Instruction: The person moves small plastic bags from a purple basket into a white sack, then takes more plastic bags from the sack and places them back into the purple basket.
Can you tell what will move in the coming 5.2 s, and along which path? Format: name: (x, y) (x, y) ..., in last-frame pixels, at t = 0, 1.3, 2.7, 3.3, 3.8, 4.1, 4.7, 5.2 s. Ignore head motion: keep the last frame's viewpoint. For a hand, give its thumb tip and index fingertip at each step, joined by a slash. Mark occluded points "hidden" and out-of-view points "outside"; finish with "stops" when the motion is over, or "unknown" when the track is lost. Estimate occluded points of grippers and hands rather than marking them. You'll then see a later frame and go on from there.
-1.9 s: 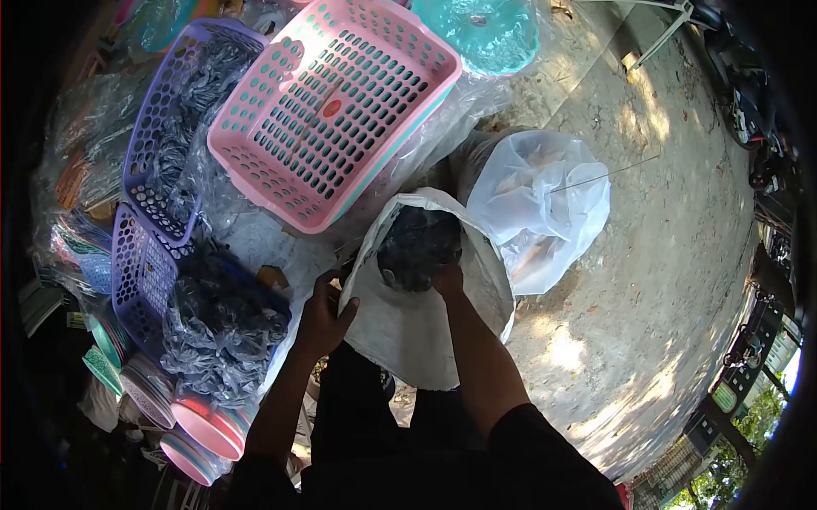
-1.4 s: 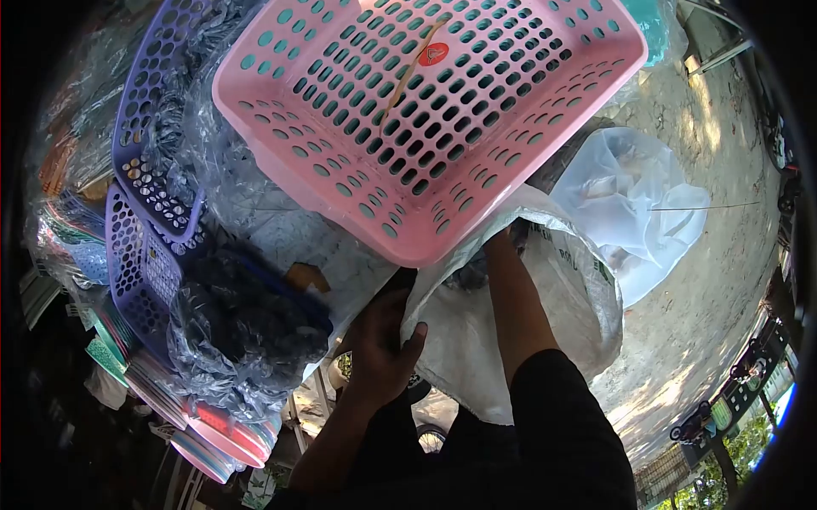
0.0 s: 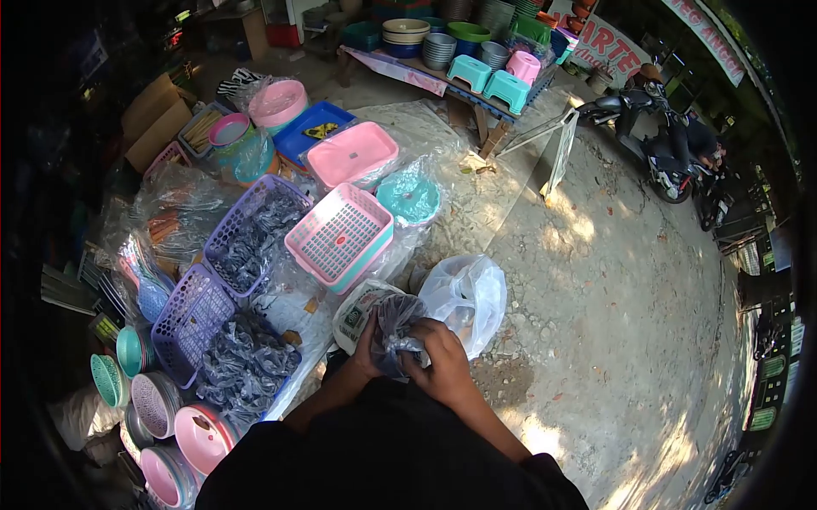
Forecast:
small plastic bag of dark items: (398, 331) (393, 333) (503, 356) (453, 332) (303, 288) (230, 260) (213, 255) (209, 253)
left hand: (368, 307)/(404, 305) (364, 310)/(401, 304) (412, 326)/(420, 321) (354, 320)/(358, 312) (253, 293)/(237, 286) (249, 291)/(233, 282) (251, 290)/(241, 283) (238, 302)/(225, 300)
right hand: (409, 356)/(413, 336) (454, 352)/(465, 332) (526, 345)/(502, 336) (478, 315)/(455, 309) (304, 282)/(310, 268) (230, 265)/(237, 244) (219, 266)/(214, 245) (226, 279)/(226, 253)

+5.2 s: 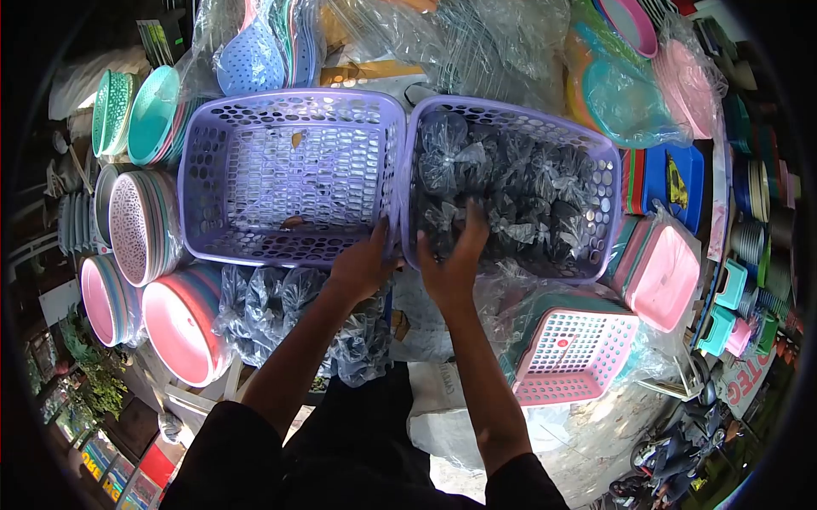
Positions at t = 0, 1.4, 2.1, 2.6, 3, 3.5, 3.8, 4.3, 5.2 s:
small plastic bag of dark items: hidden hidden (444, 372) (455, 376) (482, 425) outside outside outside outside
left hand: (397, 265)/(377, 220) (345, 207)/(345, 170) (407, 283)/(407, 256) (469, 427)/(477, 421) (474, 461)/(481, 453) (507, 503)/(518, 508) outside outside outside
right hand: (424, 237)/(474, 202) (455, 428)/(472, 423) (435, 352)/(443, 342) (433, 381)/(445, 367) (464, 431)/(477, 424) outside outside outside outside

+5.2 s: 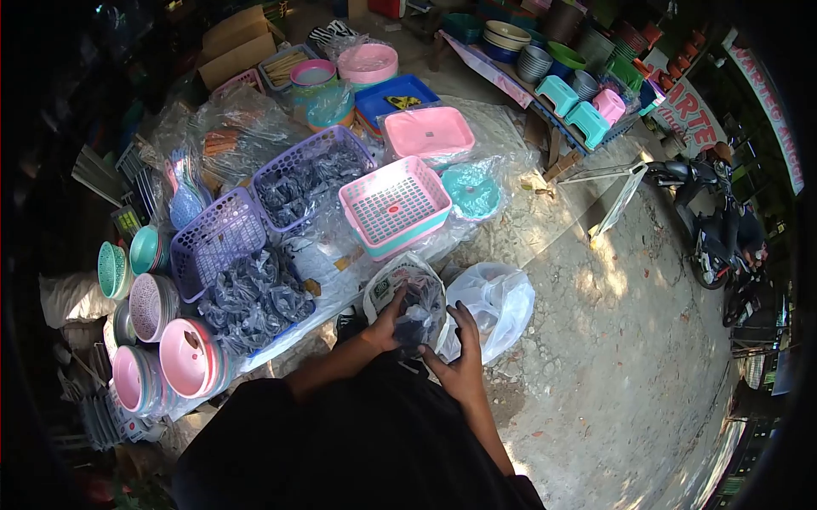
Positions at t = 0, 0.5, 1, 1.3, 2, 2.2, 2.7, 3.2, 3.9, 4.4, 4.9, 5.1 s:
small plastic bag of dark items: (416, 316) (452, 326) (476, 340) (478, 339) (396, 279) (357, 252) (288, 177) (291, 182) stops
left hand: (403, 285)/(431, 293) (430, 316)/(447, 307) (427, 304)/(439, 304) (433, 301)/(443, 303) (368, 265)/(387, 269) (323, 244)/(337, 245) (293, 249)/(301, 257) (311, 252)/(318, 257) (365, 303)/(355, 289) (369, 315)/(364, 296) (373, 309)/(363, 292) (371, 306)/(361, 287)
right hand: (424, 350)/(453, 310) (475, 316)/(466, 304) (507, 332)/(485, 314) (508, 330)/(487, 313) (377, 278)/(398, 247) (338, 242)/(348, 212) (280, 179)/(282, 158) (278, 190)/(283, 169) (368, 298)/(374, 292) (391, 334)/(403, 329) (379, 342)/(386, 335) (391, 328)/(398, 324)

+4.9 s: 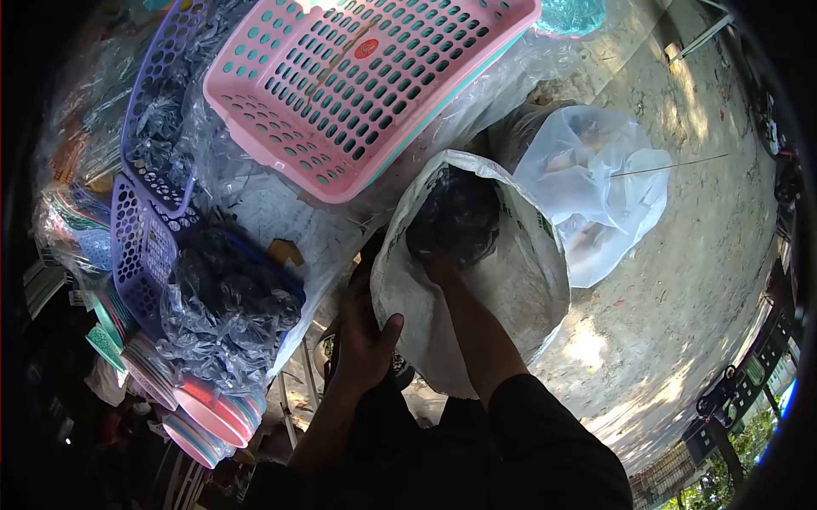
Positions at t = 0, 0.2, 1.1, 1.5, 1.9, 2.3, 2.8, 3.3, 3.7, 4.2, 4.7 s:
small plastic bag of dark items: (440, 245) (451, 244) outside outside outside outside (567, 464) (657, 373) (660, 352) (509, 310) (138, 87)
left hand: (401, 319)/(367, 276) (396, 348)/(358, 300) outside outside outside outside/(598, 488) outside/(586, 436) outside outside (245, 441)/(251, 404) (180, 290)/(196, 268)
right hand: (423, 261)/(431, 244) (439, 261)/(449, 244) outside unknown

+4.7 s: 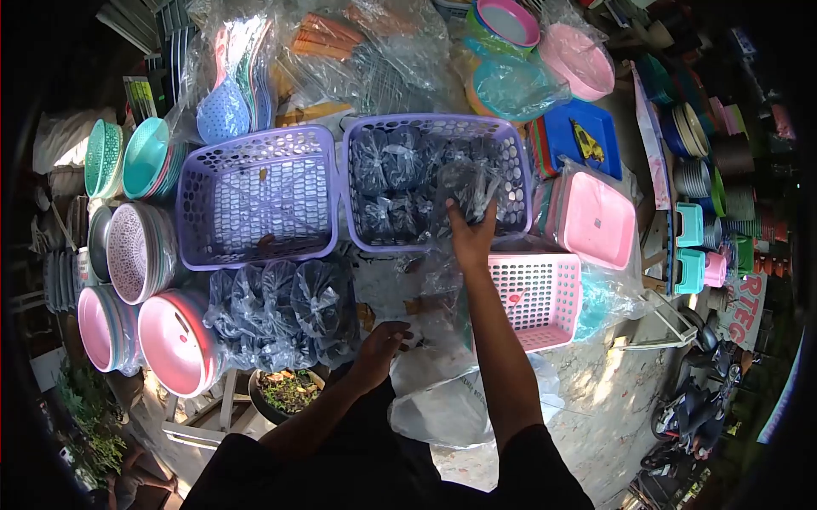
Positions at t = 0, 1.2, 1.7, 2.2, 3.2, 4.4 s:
small plastic bag of dark items: (465, 194) (438, 153) stops
small plastic bag of dark items: hidden hidden hidden (436, 363) (488, 485) (438, 485)
left hand: (398, 335)/(407, 329) (432, 403)/(428, 365) (420, 404)/(422, 382) (427, 400)/(420, 379) (488, 461)/(509, 465) (433, 462)/(472, 475)
right hand: (451, 204)/(474, 188) (433, 403)/(439, 402) (429, 365)/(435, 368) (440, 356)/(448, 346) (496, 507)/(521, 484) outside

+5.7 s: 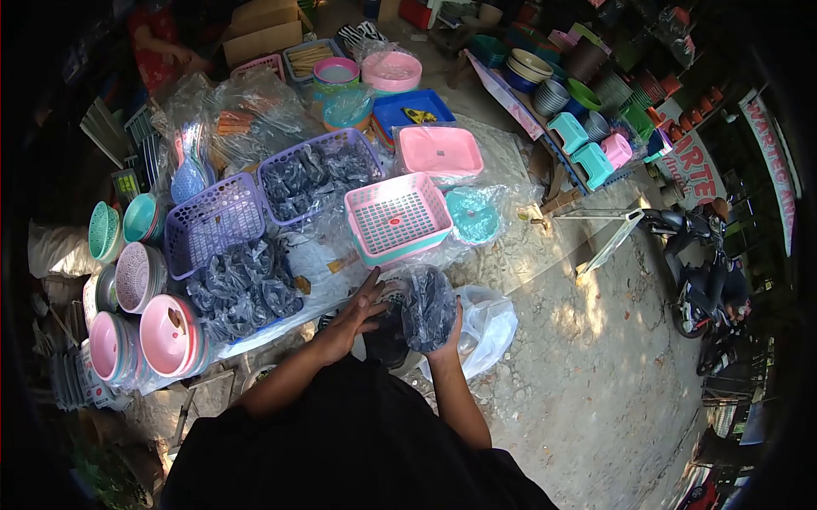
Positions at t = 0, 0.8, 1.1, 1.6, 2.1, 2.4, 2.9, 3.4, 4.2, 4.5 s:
small plastic bag of dark items: (428, 309) (400, 308) (358, 222) (329, 154) (334, 159) (334, 159) hidden hidden hidden hidden
small plastic bag of dark items: hidden hidden hidden hidden hidden hidden hidden (385, 354) (395, 314) (405, 312)
left hand: (360, 296)/(375, 275) (340, 287)/(341, 278) (317, 265)/(318, 259) (298, 247)/(303, 249) (320, 264)/(323, 265) (344, 301)/(342, 289) (365, 327)/(360, 310) (368, 321)/(359, 310) (366, 317)/(361, 300) (379, 303)/(393, 313)
right hand: (458, 295)/(431, 275) (399, 307)/(408, 288) (351, 224)/(360, 205) (320, 158)/(331, 145) (316, 171)/(320, 157) (331, 264)/(332, 258) (390, 340)/(396, 347) (383, 348)/(384, 363) (387, 324)/(409, 319) (399, 327)/(419, 313)

